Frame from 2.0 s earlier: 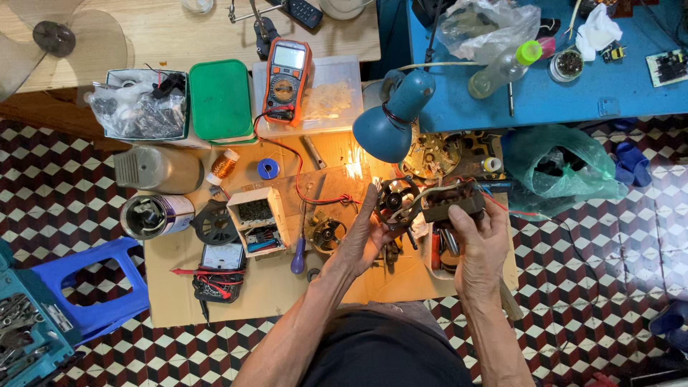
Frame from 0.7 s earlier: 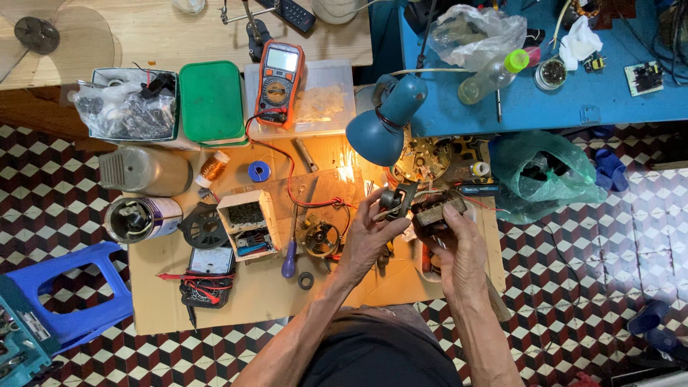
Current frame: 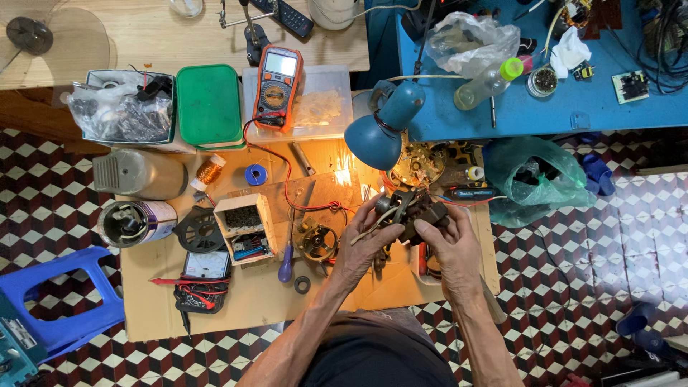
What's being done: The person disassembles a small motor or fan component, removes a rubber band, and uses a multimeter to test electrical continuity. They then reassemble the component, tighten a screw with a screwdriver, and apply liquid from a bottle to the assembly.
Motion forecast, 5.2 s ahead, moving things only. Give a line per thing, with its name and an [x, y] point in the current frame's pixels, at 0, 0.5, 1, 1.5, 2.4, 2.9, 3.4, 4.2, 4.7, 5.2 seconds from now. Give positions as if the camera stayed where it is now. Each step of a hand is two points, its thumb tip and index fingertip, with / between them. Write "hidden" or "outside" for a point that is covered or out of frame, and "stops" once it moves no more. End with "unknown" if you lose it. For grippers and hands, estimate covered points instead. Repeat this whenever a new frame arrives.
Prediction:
metal motor end housing: [396, 209] [397, 211] [402, 216] [404, 229] [421, 253] [420, 251] [411, 239] [389, 236] [387, 234] [396, 242]
motor stator with lead wires: [426, 216] [429, 219] [437, 224] [438, 233] [452, 249] [451, 248] [443, 244] [421, 245] [413, 247] [424, 247]
left hand: [399, 230]/[384, 194] [400, 231]/[382, 193] [411, 245]/[393, 199] [411, 262]/[393, 204] [429, 298]/[411, 219] [428, 296]/[406, 223] [417, 273]/[394, 214] [397, 261]/[385, 214] [392, 263]/[385, 214] [404, 275]/[394, 211]
right hand: [422, 226]/[437, 205] [421, 232]/[447, 203] [425, 245]/[455, 208] [423, 258]/[453, 213] [451, 281]/[449, 223] [453, 277]/[445, 221] [447, 259]/[443, 221] [425, 254]/[432, 221] [409, 259]/[421, 222] [422, 273]/[434, 222]

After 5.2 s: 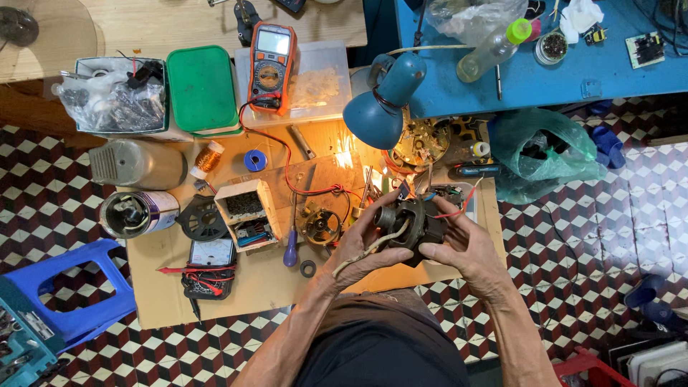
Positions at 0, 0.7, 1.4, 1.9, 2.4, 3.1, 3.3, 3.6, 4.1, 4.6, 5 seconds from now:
metal motor end housing: [400, 223] [400, 223] [399, 218] [385, 218] [385, 215] [416, 206] [401, 207] [401, 209] [395, 235] [393, 203] [389, 207]
motor stator with lead wires: [429, 227] [428, 228] [422, 229] [408, 227] [409, 224] [445, 213] [430, 215] [429, 216] [443, 198] [444, 194] [429, 203]
left hand: [409, 255]/[397, 192] [418, 264]/[385, 196] [392, 225]/[379, 195] [378, 226]/[372, 201] [372, 222]/[372, 197] [416, 246]/[394, 185] [421, 232]/[386, 186] [413, 239]/[383, 190] [413, 272]/[376, 209] [404, 230]/[377, 187] [395, 228]/[381, 192]
right hand: [427, 252]/[438, 201] [435, 240]/[412, 205] [433, 229]/[405, 202] [411, 228]/[398, 201] [415, 221]/[399, 199] [455, 210]/[431, 193] [437, 210]/[418, 202] [438, 207]/[425, 196] [459, 190]/[454, 182] [461, 189]/[449, 177] [431, 211]/[439, 182]

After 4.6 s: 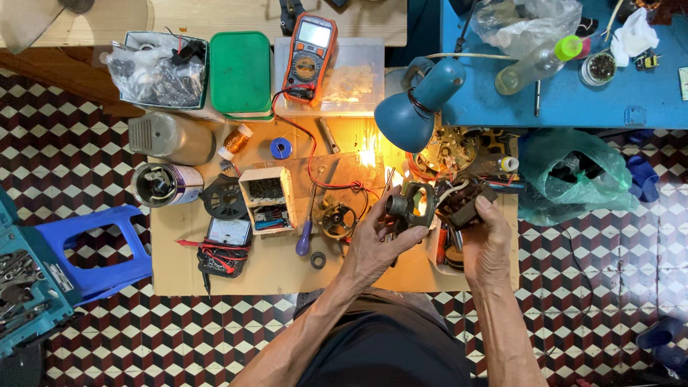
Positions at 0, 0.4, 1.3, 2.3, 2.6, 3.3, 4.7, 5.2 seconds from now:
metal motor end housing: [412, 206] [407, 210] [389, 210] [352, 231] [360, 236] [374, 262] [386, 252] [365, 255]
motor stator with lead wires: [464, 204] [447, 212] [417, 216] [384, 230] [389, 235] [406, 260] [407, 260] [393, 270]
left hand: [419, 234]/[397, 189] [411, 232]/[400, 194] [389, 231]/[395, 188] [373, 262]/[353, 204] [379, 273]/[358, 202] [386, 295]/[378, 223] [395, 286]/[393, 219] [374, 295]/[374, 216]
right hand: [483, 202]/[471, 189] [448, 219]/[461, 191] [404, 243]/[436, 196] [383, 256]/[393, 208] [387, 262]/[397, 213] [403, 297]/[412, 233] [429, 267]/[424, 261] [453, 245]/[448, 236]

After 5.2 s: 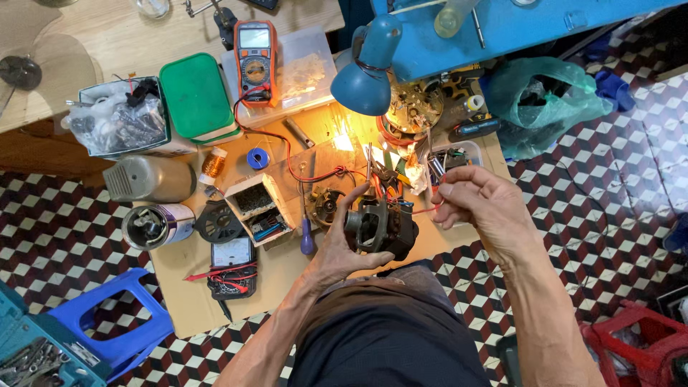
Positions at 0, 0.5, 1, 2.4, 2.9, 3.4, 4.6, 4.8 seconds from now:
metal motor end housing: [369, 226] [359, 228] [357, 226] [394, 227] [391, 223] [388, 217] [353, 228] [333, 183]
motor stator with lead wires: [399, 231] [394, 236] [390, 233] [418, 228] [412, 223] [408, 217] [383, 219] [353, 189]
left hand: [388, 260]/[366, 187] [382, 268]/[365, 188] [380, 263]/[361, 185] [408, 262]/[393, 189] [401, 253]/[389, 184] [403, 247]/[384, 184] [375, 253]/[347, 194] [351, 209]/[327, 154]
right hand: [447, 186]/[441, 181] [470, 172]/[465, 167] [463, 175]/[458, 171] [421, 223]/[416, 208] [402, 214]/[403, 205] [477, 186]/[469, 181] [418, 168]/[417, 163] [406, 157]/[398, 149]

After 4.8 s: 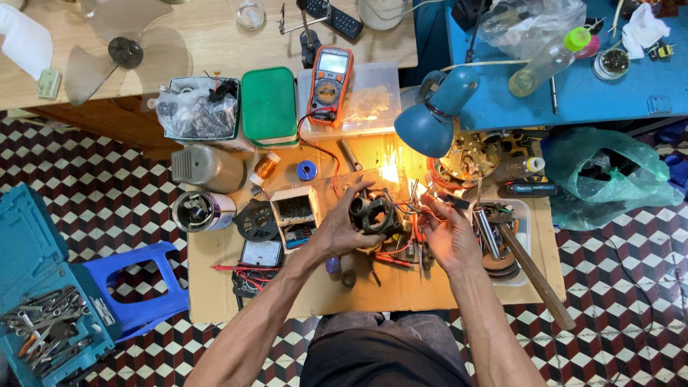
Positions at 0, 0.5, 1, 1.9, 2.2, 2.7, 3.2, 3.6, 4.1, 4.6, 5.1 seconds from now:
metal motor end housing: [371, 211] [380, 187] [381, 197] [377, 201] [376, 200] [375, 198] [377, 200] [373, 199] stops
motor stator with lead wires: [389, 220] [393, 190] [392, 196] [386, 201] [386, 199] stops
left hand: [383, 240]/[372, 182] [393, 211]/[375, 150] [382, 218]/[386, 170] [379, 220]/[381, 173] [384, 223]/[381, 175] [387, 218]/[379, 172] [391, 220]/[379, 176] [391, 218]/[374, 174] [393, 218]/[367, 176] [392, 211]/[364, 182] [389, 210]/[359, 184]
right hand: [450, 202]/[442, 192] [442, 174]/[433, 172] [433, 179]/[428, 179] [417, 174]/[419, 168] [408, 174]/[406, 170] [392, 173]/[389, 172] [384, 175]/[381, 182] [381, 178]/[377, 181] [381, 177]/[379, 185] stops

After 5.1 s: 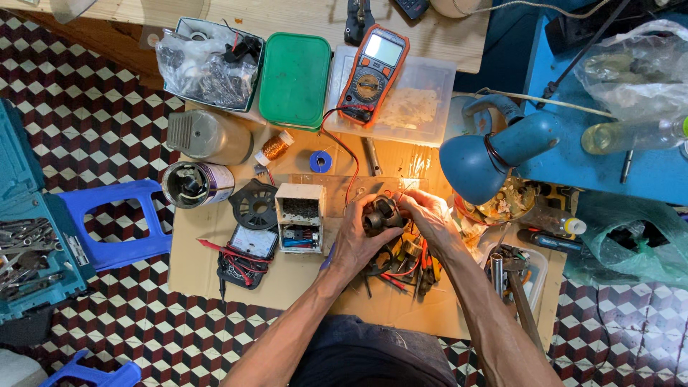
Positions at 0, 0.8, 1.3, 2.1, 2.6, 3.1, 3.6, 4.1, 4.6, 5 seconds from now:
left hand: [398, 232]/[373, 195] [382, 210]/[374, 185] [377, 205]/[367, 176] [382, 211]/[372, 178] [377, 207]/[372, 177] [376, 208]/[372, 193] [371, 210]/[370, 186] [373, 210]/[374, 190] stops
right hand: [398, 196]/[394, 199] [394, 209]/[394, 192] [389, 198]/[386, 195] [389, 197]/[386, 191] [385, 203]/[378, 188] [382, 204]/[378, 193] [382, 208]/[378, 194] stops

